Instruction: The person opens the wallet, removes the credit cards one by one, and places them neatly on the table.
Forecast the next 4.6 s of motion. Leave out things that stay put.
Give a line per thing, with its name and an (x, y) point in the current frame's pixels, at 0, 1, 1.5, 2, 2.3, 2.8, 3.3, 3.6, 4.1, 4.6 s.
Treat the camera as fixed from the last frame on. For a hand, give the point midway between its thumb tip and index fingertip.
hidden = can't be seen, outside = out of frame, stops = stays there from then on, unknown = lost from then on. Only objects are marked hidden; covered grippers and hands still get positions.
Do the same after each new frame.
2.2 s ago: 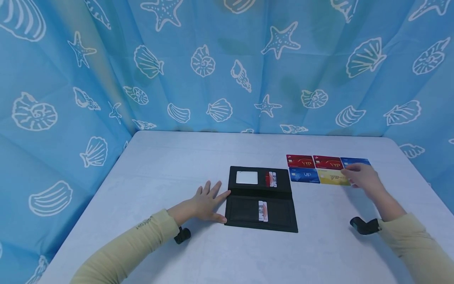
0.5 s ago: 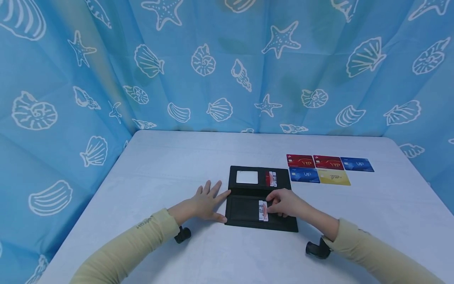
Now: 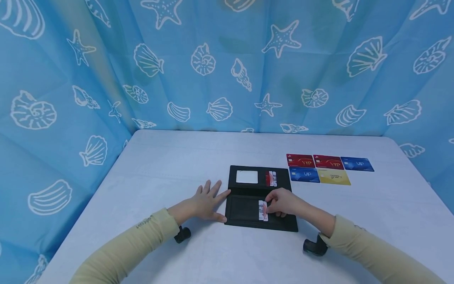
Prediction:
white card with pink circles: (265, 211) (266, 212) (268, 211) (272, 211) (274, 211) (279, 212) (284, 211) (291, 209) (308, 201) (328, 193)
right hand: (266, 203) (265, 203) (270, 203) (278, 203) (281, 204) (290, 205) (297, 204) (304, 202) (320, 195) (341, 186)

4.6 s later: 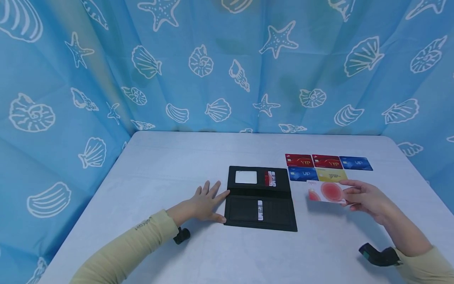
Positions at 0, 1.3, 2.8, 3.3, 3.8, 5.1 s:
white card with pink circles: (326, 192) hidden (364, 178) (363, 178) (362, 178) hidden

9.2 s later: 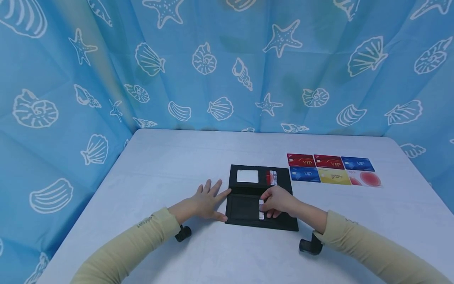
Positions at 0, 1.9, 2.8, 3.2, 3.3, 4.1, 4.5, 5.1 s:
silver VIP card: (262, 210) (276, 212) (299, 202) (306, 196) (307, 195) (309, 192) stops
right hand: (262, 201) (288, 204) (310, 195) (317, 189) stops

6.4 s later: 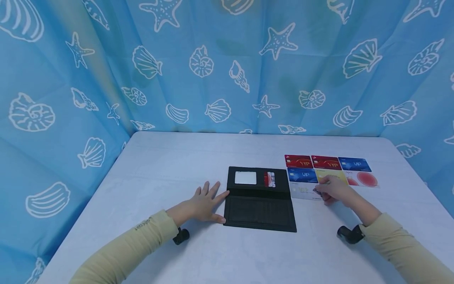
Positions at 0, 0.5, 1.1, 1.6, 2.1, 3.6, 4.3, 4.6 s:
right hand: (317, 187) (310, 178) (288, 173) (278, 171) (275, 174) stops

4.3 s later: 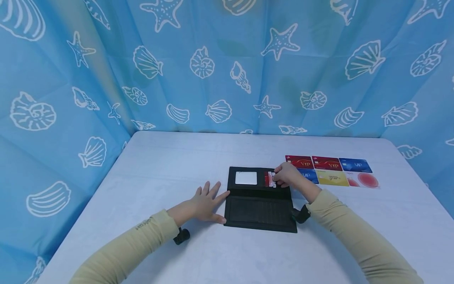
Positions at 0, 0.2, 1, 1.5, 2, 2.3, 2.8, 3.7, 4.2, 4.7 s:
silver VIP card: (274, 180) (275, 180) (275, 180) (281, 180) (288, 181) (296, 184) (310, 186) (334, 189) (341, 192) (342, 194)
right hand: (275, 174) (275, 174) (278, 173) (287, 173) (300, 174) (308, 176) (322, 179) (345, 182) (353, 182) (354, 186)

